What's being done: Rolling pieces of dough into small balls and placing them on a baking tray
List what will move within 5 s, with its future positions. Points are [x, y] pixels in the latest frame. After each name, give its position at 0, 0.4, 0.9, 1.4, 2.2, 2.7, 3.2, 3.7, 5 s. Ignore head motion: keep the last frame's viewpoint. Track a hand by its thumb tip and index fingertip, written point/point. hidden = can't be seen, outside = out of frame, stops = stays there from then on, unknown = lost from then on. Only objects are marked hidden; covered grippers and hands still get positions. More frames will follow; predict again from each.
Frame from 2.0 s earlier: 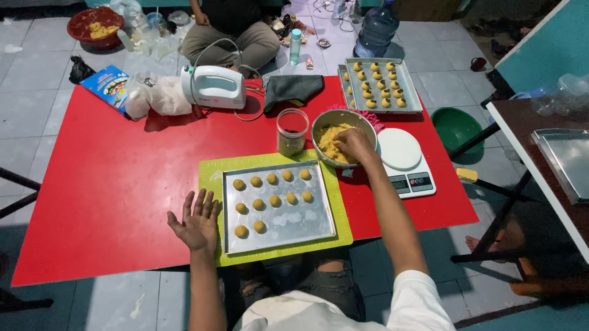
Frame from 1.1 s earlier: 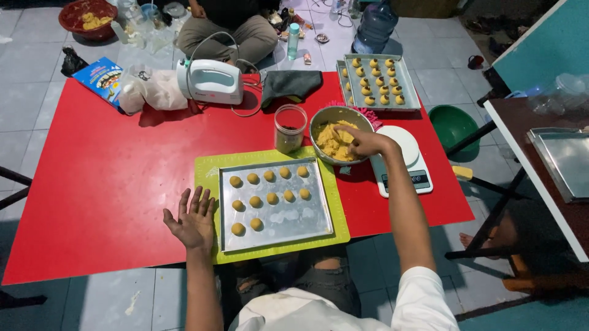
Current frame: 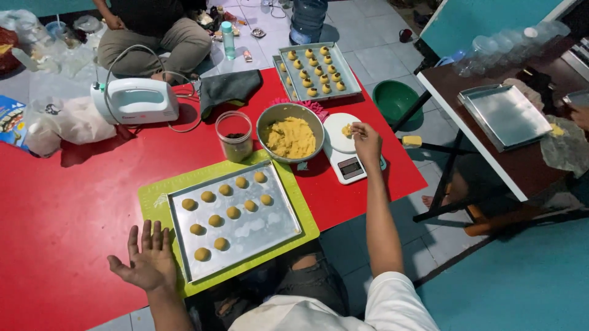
small piece of yellow dough: [347, 131] [346, 130] [346, 130] [346, 130] [344, 133] [328, 136] [227, 236] [228, 235] [243, 231]
left hand: [111, 258]/[135, 228] [112, 254]/[136, 226] [124, 244]/[138, 229] [126, 244]/[137, 229] [125, 244]/[136, 230] [126, 247]/[132, 232] [212, 210]/[230, 189] [204, 210]/[222, 186] [218, 245]/[225, 186]
right hand: [358, 134]/[352, 126] [339, 143]/[340, 137] [288, 192]/[290, 191] [293, 188]/[292, 189] [338, 135]/[342, 126] [335, 127]/[331, 127] [223, 214]/[225, 195] [227, 244]/[213, 193] [267, 197]/[241, 158]

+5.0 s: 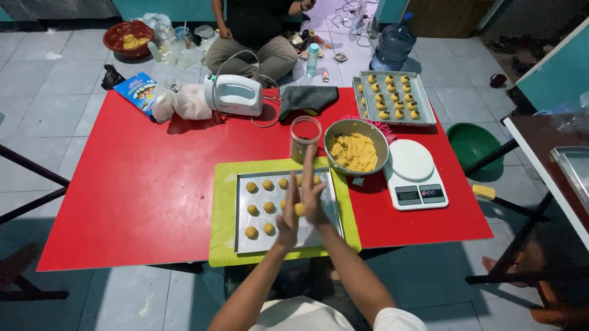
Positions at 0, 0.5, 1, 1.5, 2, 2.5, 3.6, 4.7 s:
small piece of yellow dough: [299, 210] [281, 211] [297, 206] [287, 212] [284, 215] [298, 208] [282, 215] [296, 211]
left hand: [274, 217]/[290, 172] [274, 215]/[289, 176] [264, 208]/[285, 174] [258, 214]/[277, 171] [248, 211]/[270, 167] [259, 221]/[284, 176] [242, 207]/[266, 162] [256, 215]/[292, 176]
right hand: [325, 189]/[310, 151] [299, 223]/[283, 172] [307, 200]/[297, 157] [311, 219]/[290, 165] [304, 240]/[283, 182] [312, 233]/[287, 173] [309, 251]/[280, 191] [307, 237]/[284, 173]

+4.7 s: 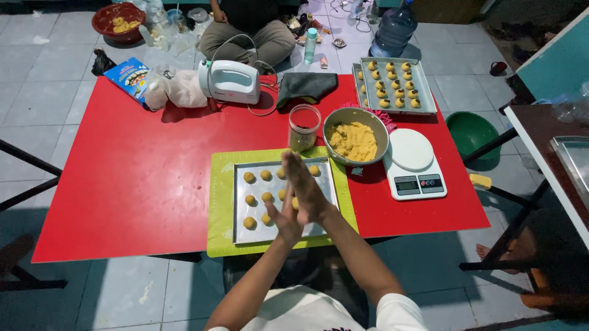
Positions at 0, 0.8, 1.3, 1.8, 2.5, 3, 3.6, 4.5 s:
small piece of yellow dough: [295, 202] [297, 197] [285, 204] [296, 201] [293, 202] [294, 198] [296, 200] [282, 201]
left hand: [254, 207]/[292, 167] [271, 209]/[286, 162] [260, 197]/[272, 155] [272, 199]/[287, 164] [272, 193]/[287, 161] [267, 197]/[281, 162] [276, 194]/[284, 164] [261, 183]/[272, 156]
right hand: [306, 229]/[283, 163] [319, 187]/[305, 141] [320, 177]/[304, 136] [312, 195]/[294, 150] [312, 179]/[302, 141] [311, 176]/[298, 143] unknown

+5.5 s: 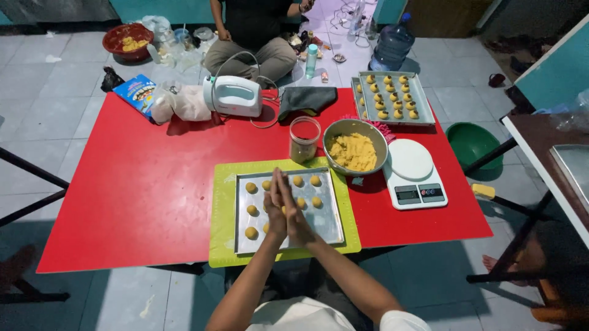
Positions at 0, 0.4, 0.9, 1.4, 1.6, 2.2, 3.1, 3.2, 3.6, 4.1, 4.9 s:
small piece of yellow dough: [284, 211] [294, 209] [294, 211] [292, 211] [288, 213] [297, 206] [296, 211] [299, 208] [295, 208] [287, 212] [295, 212]
left hand: [266, 195]/[277, 170] [276, 197]/[288, 176] [270, 199]/[283, 175] [276, 198]/[286, 176] [280, 201]/[293, 177] [276, 200]/[290, 176] [278, 195]/[289, 175] [284, 201]/[295, 179] [274, 200]/[282, 176] [269, 196]/[278, 174] [283, 201]/[289, 180]

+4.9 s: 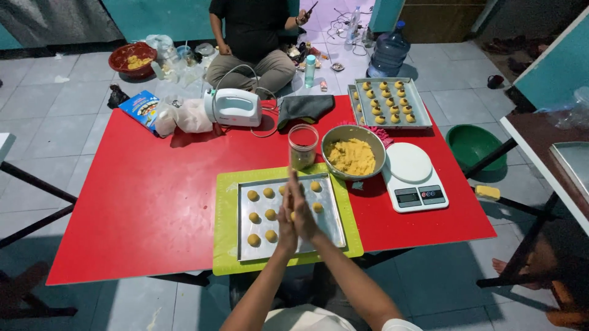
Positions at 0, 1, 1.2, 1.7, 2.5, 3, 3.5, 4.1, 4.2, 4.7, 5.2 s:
left hand: [281, 205]/[287, 185] [272, 199]/[283, 180] [263, 200]/[276, 178] [273, 210]/[283, 187] [277, 209]/[281, 182] [274, 206]/[278, 176] [284, 209]/[287, 180] [278, 203]/[284, 180] [278, 208]/[284, 182] [266, 200]/[274, 177] [279, 206]/[284, 181]

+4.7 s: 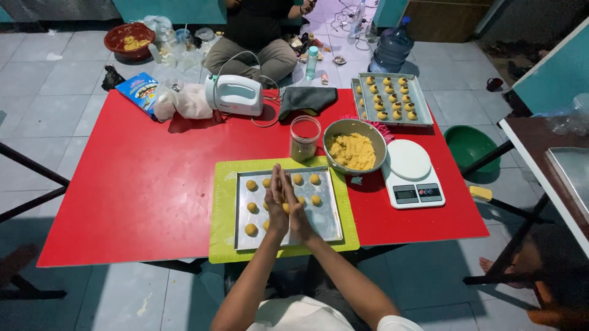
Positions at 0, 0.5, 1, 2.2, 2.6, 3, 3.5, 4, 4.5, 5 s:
small piece of yellow dough: [286, 208] [296, 203] [286, 208] [289, 208] [296, 206] [295, 206] [295, 206] [294, 204] [286, 220] [287, 221]
left hand: [269, 190]/[277, 167] [282, 197]/[288, 172] [265, 195]/[274, 169] [273, 194]/[282, 170] [282, 199]/[287, 172] [282, 198]/[287, 176] [293, 202]/[282, 170] [225, 193]/[216, 171] [189, 206]/[205, 186] [188, 208]/[206, 186]
right hand: [308, 184]/[288, 167] [312, 176]/[291, 165] [307, 184]/[287, 175] [302, 183]/[281, 180] [303, 177]/[282, 175] [299, 179]/[279, 179] [297, 182]/[277, 182] [291, 210]/[296, 193] [285, 227]/[286, 212] [283, 229]/[287, 214]

